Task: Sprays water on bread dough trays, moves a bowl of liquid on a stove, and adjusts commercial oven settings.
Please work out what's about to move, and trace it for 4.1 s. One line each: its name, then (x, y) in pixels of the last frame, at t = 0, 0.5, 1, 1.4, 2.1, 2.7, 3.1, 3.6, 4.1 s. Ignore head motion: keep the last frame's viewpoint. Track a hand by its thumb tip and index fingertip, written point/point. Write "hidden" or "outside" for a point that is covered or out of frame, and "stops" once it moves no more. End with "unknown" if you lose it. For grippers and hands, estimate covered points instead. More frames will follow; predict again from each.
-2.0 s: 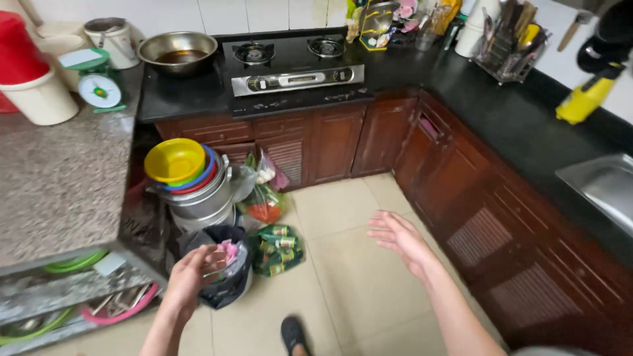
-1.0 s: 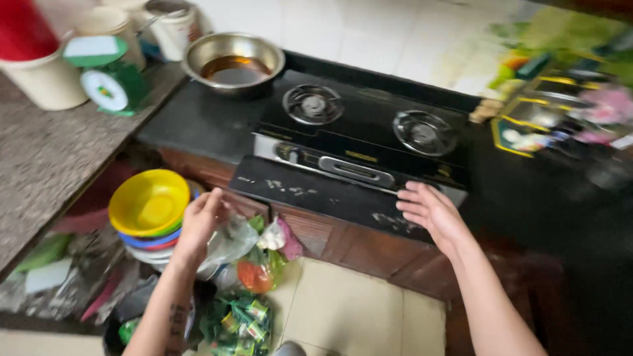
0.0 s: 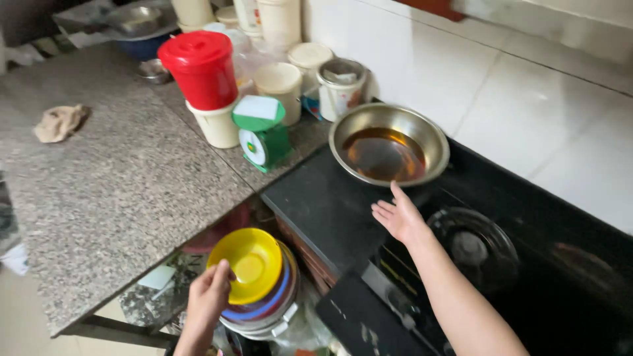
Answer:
large steel bowl of amber liquid: (389, 146) (399, 154) (390, 149) (375, 157) (338, 196) (340, 232) (381, 209) (445, 223) (445, 233)
left hand: (221, 264)/(232, 281) (224, 276)/(236, 280) (197, 299)/(212, 301) (191, 305)/(207, 307) (217, 251)/(228, 249) (244, 205)/(249, 230) (296, 181)/(293, 198) (367, 189)/(358, 198) (373, 197)/(364, 205)
right hand: (395, 183)/(392, 197) (402, 183)/(389, 196) (388, 185)/(384, 185) (383, 194)/(380, 196) (386, 237)/(376, 236) (406, 277)/(395, 277) (449, 260)/(441, 262) (503, 282)/(505, 289) (498, 292)/(488, 298)

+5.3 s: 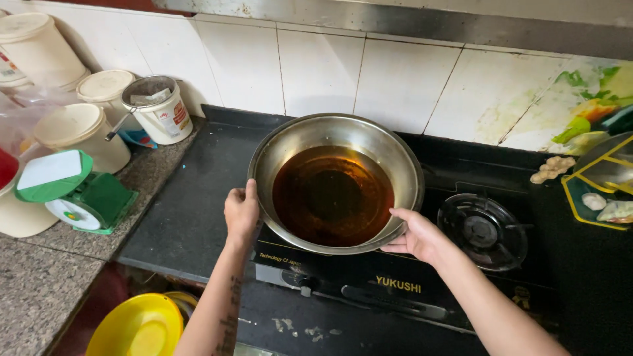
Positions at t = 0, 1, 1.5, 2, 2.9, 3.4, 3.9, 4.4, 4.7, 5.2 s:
large steel bowl of amber liquid: (335, 184) (433, 216) outside outside outside outside (412, 195) (365, 142) (364, 147) (365, 140)
left hand: (252, 182)/(251, 194) (341, 183)/(329, 196) (580, 285)/(555, 288) outside outside (506, 263)/(484, 277) (331, 173)/(318, 184) (299, 135)/(289, 147) (301, 142)/(292, 153) (299, 140)/(293, 152)
right hand: (391, 206)/(390, 221) (499, 275)/(486, 277) outside outside outside outside (475, 240)/(470, 244) (417, 172)/(415, 181) (413, 177)/(412, 184) (428, 156)/(434, 172)

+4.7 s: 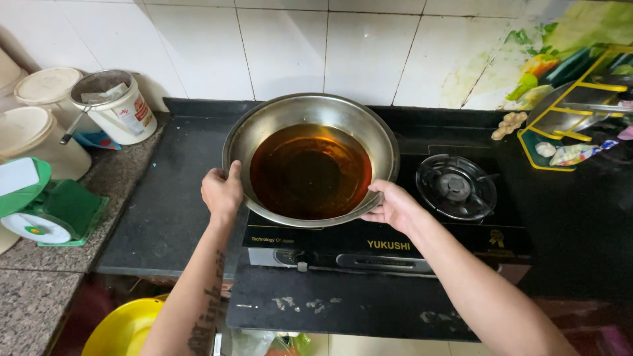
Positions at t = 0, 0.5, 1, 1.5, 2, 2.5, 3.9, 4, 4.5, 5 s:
large steel bowl of amber liquid: (311, 160) (309, 151) (288, 98) (300, 81) (332, 84) stops
left hand: (238, 164)/(230, 178) (233, 164)/(229, 178) (234, 153)/(232, 158) (205, 111)/(217, 114) (237, 101)/(244, 111) (235, 98)/(244, 108) (233, 121)/(246, 135) (230, 141)/(240, 154) (251, 239)/(257, 244) (325, 337)/(321, 319)
right hand: (369, 184)/(369, 192) (382, 161)/(389, 175) (368, 127)/(368, 129) (389, 103)/(371, 111) (431, 106)/(419, 108) (429, 106)/(417, 110) (417, 123)/(407, 129) (406, 140)/(403, 143) (385, 222)/(383, 242) (377, 303)/(362, 309)

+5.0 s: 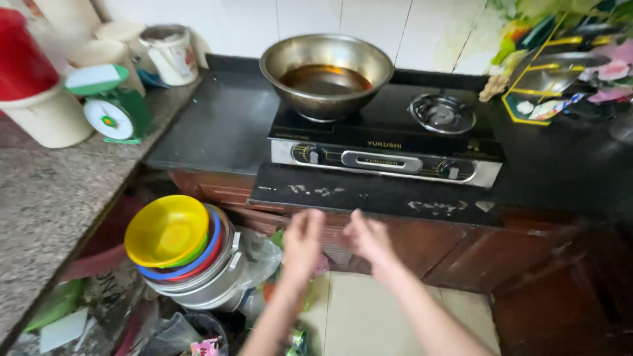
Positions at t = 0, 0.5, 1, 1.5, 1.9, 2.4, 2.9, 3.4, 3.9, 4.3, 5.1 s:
left hand: (318, 213)/(317, 213) (272, 328)/(268, 285) unknown
right hand: (358, 210)/(349, 223) (247, 318)/(224, 304) unknown

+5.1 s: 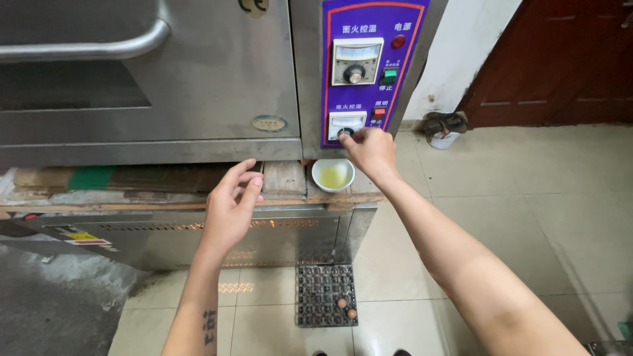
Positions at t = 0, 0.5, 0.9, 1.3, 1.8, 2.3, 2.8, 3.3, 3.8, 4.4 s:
dark worn oven mitts: (444, 124) (444, 124) (444, 124) (444, 124) (444, 124) (444, 124) (444, 124) (444, 124) (444, 124) (408, 139)
left hand: (258, 182)/(255, 162) (257, 183)/(254, 164) (259, 183)/(256, 165) (262, 183)/(258, 165) (311, 189)/(310, 175) (495, 189)/(493, 181) (490, 116)/(486, 116) (457, 101)/(450, 103) (463, 125)/(452, 131) (421, 219)/(414, 223)
right hand: (342, 138)/(351, 142) (348, 134)/(355, 138) (352, 135)/(356, 142) (355, 135)/(358, 142) (377, 146)/(380, 156) (525, 170)/(519, 179) (537, 129)/(532, 130) (493, 112)/(487, 112) (476, 134)/(468, 122) (423, 151)/(414, 136)

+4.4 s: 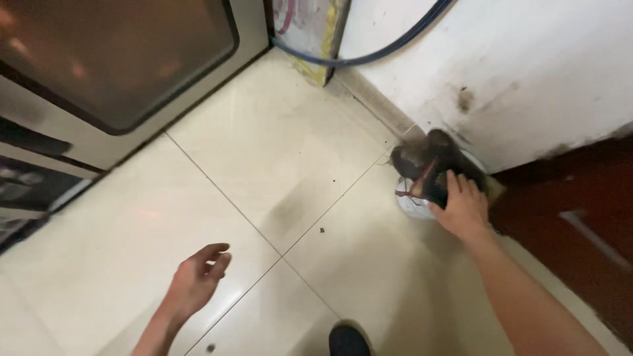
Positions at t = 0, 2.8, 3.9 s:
dark worn oven mitts: (440, 168) (184, 204) (184, 204)
steel proofer door with window and black handle: (119, 54) (221, 68) (276, 24)
left hand: (225, 257)/(226, 248) (197, 267)/(172, 262) (297, 236)/(287, 236)
right hand: (431, 206)/(450, 172) (231, 94)/(210, 74) (294, 124)/(313, 112)

